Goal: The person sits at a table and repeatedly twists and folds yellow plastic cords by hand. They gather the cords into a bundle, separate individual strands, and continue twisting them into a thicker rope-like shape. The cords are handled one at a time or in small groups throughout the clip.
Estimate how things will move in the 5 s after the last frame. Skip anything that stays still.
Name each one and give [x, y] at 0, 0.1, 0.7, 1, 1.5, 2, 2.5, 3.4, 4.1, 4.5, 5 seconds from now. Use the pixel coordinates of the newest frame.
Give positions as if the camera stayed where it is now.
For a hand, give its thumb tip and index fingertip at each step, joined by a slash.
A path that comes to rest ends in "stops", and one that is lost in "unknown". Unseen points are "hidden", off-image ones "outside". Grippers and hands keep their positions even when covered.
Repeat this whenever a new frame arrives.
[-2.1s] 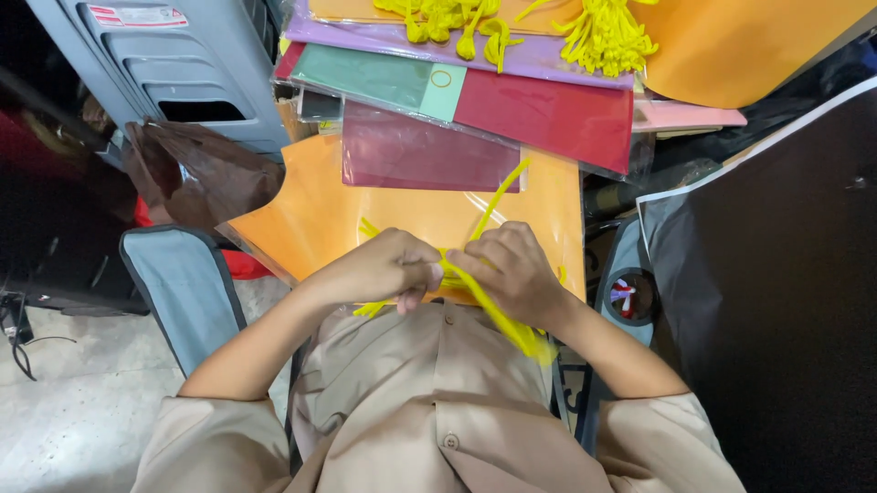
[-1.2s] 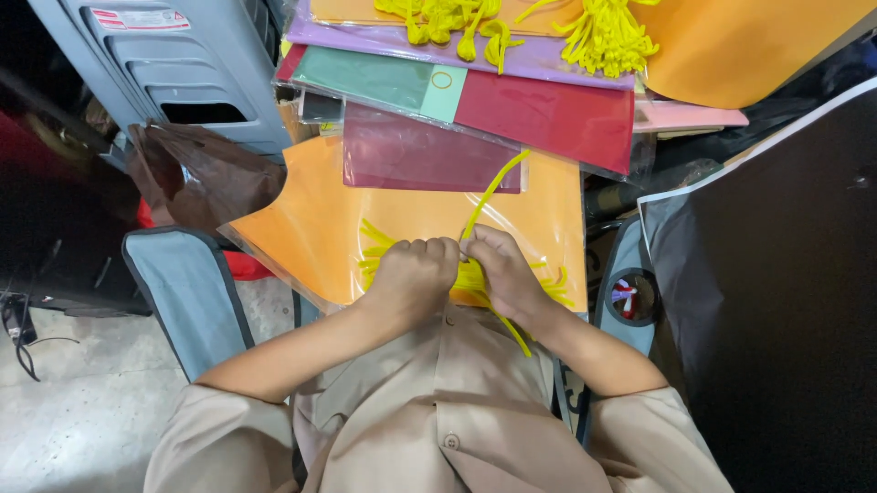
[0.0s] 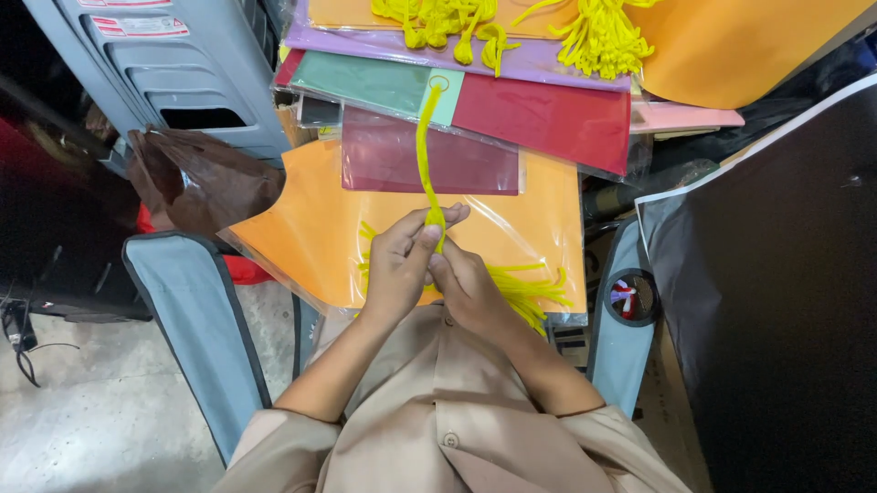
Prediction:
yellow cord piece with a folded loop: [434, 219] [431, 221] [408, 257] [406, 257] [419, 261] [425, 254] [429, 248] [405, 277] [402, 256] [394, 250] [395, 253]
left hand: [437, 224]/[457, 210] [432, 224]/[453, 214] [394, 233]/[424, 226] [345, 249]/[349, 212] [377, 246]/[387, 225] [429, 264]/[436, 288] [429, 253]/[445, 254] [430, 270]/[448, 210] [431, 256]/[448, 202] [413, 238]/[425, 184] [416, 239]/[439, 190]
right hand: [434, 250]/[424, 270] [430, 254]/[422, 279] [413, 272]/[416, 304] [427, 274]/[423, 308] [435, 273]/[432, 307] [440, 272]/[431, 304] [439, 267]/[425, 301] [434, 301]/[413, 288] [426, 258]/[440, 263] [425, 246]/[438, 255] [439, 248]/[444, 257]

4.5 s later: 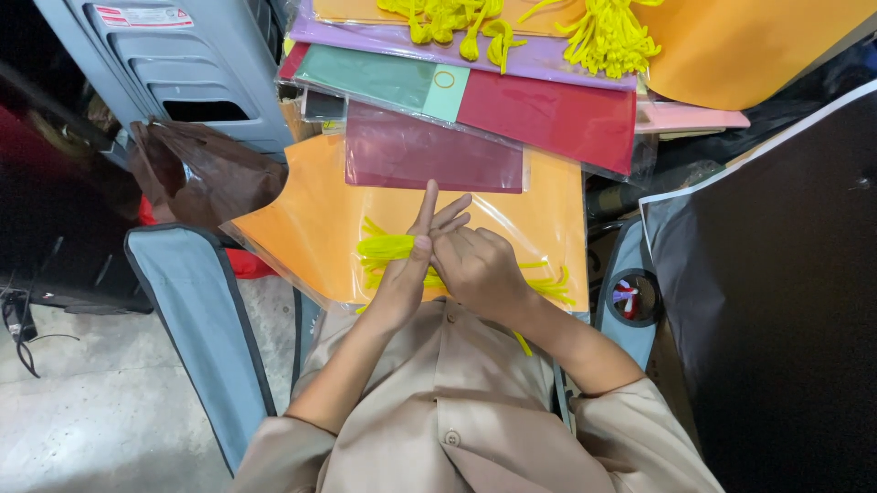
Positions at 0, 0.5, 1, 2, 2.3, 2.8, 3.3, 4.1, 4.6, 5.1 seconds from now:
yellow cord piece with a folded loop: [400, 248] [401, 251] [410, 244] [433, 254] [440, 251] [451, 248] [446, 243] [438, 259] [455, 240] [461, 279]
left hand: [420, 236]/[431, 182] [423, 238]/[445, 188] [413, 239]/[424, 223] [430, 255]/[441, 274] [437, 249]/[448, 263] [444, 245]/[451, 260] [437, 241]/[445, 252] [414, 278]/[414, 280] [446, 245]/[453, 259] [454, 273]/[459, 302]
right hand: [431, 244]/[444, 254] [445, 246]/[449, 255] [453, 231]/[449, 244] [497, 252]/[487, 224] [485, 243]/[482, 236] [463, 253]/[463, 257] [455, 252]/[457, 263] [454, 257]/[448, 270] [465, 239]/[458, 251] [470, 271]/[459, 279]

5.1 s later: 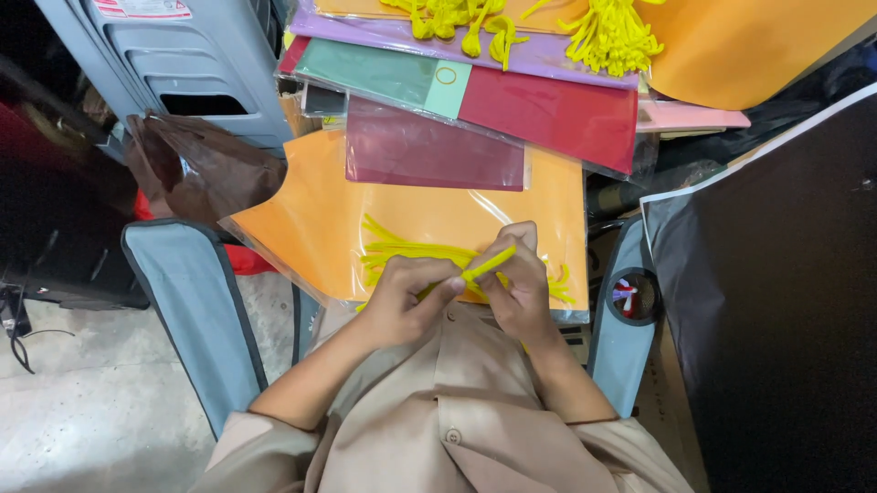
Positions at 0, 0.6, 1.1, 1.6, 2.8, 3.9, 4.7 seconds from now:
yellow cord piece with a folded loop: [463, 278] [466, 316] [467, 275] [477, 324] [464, 333] [467, 290] [461, 315]
left hand: [456, 272]/[460, 300] [471, 301]/[468, 331] [459, 281]/[475, 269] [481, 315]/[490, 331] [470, 330]/[478, 371] [476, 293]/[483, 296] [464, 301]/[471, 325]
right hand: [472, 270]/[461, 278] [480, 313]/[467, 305] [482, 264]/[468, 264] [495, 301]/[483, 307] [489, 310]/[478, 310] [486, 276]/[468, 278] [485, 288]/[470, 298]

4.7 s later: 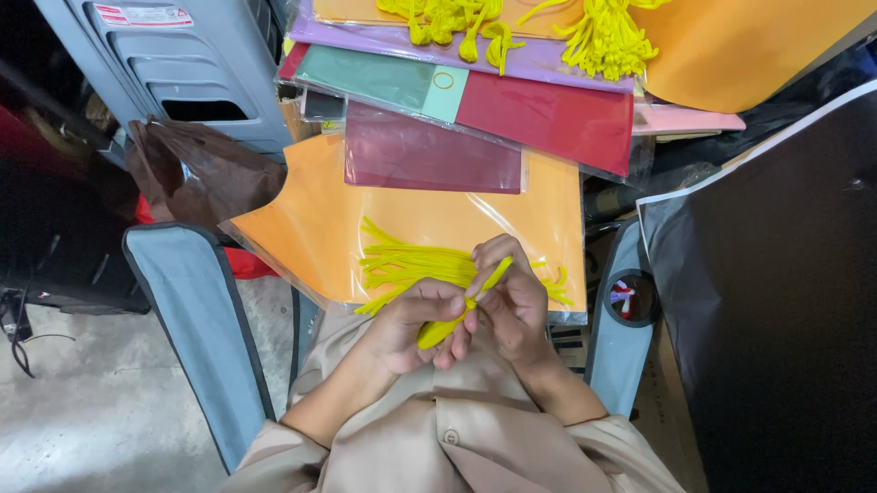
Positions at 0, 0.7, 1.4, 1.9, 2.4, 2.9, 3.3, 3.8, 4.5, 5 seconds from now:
yellow cord piece with a folded loop: [459, 315] [478, 279] [435, 252] [435, 262] [427, 265] [415, 242] [443, 264] [452, 272] [460, 276] [447, 280]
left hand: [462, 301]/[469, 325] [451, 275]/[463, 283] [425, 228]/[426, 223] [450, 244]/[470, 243] [432, 238]/[463, 236] [413, 229]/[434, 231] [445, 273]/[451, 279] [437, 290]/[457, 282] [446, 284]/[454, 310] [443, 283]/[450, 294]
right hand: [482, 288]/[468, 298] [508, 283]/[501, 277] [469, 253]/[450, 257] [432, 285]/[442, 304] [429, 285]/[439, 311] [432, 269]/[439, 289] [458, 260]/[453, 259] [457, 265]/[453, 267] [472, 265]/[468, 274] [455, 282]/[460, 273]

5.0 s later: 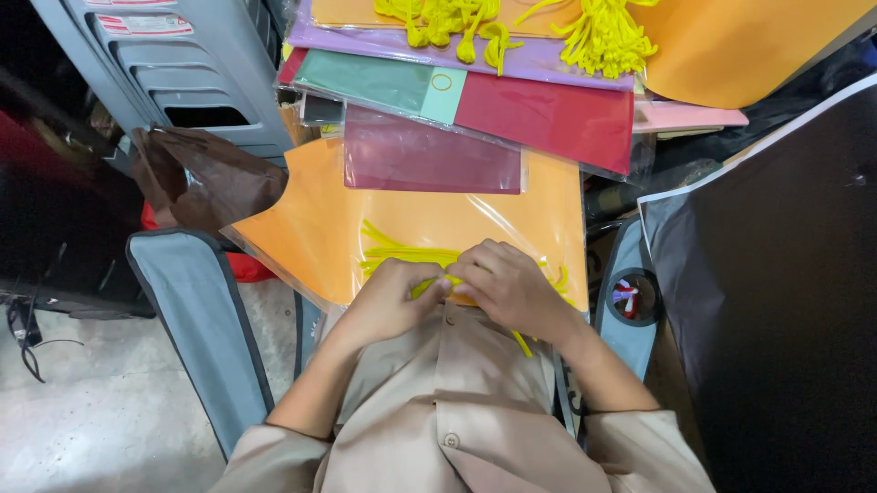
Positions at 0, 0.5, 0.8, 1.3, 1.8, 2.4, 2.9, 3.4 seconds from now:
yellow cord piece with a folded loop: [444, 282] [448, 292] [445, 287] [453, 265] [458, 279] [468, 273] [477, 281] [477, 289]
left hand: [441, 285]/[448, 296] [446, 296]/[451, 315] [447, 284]/[456, 299] [446, 273]/[450, 278] [462, 285]/[469, 289] [448, 276]/[445, 310] [458, 293]/[463, 315] [464, 308]/[458, 328]
right hand: [452, 284]/[457, 275] [457, 297]/[471, 298] [457, 287]/[468, 284] [459, 258]/[455, 263] [478, 261]/[470, 273] [495, 254]/[493, 268] [500, 255]/[490, 269] [489, 260]/[479, 275]

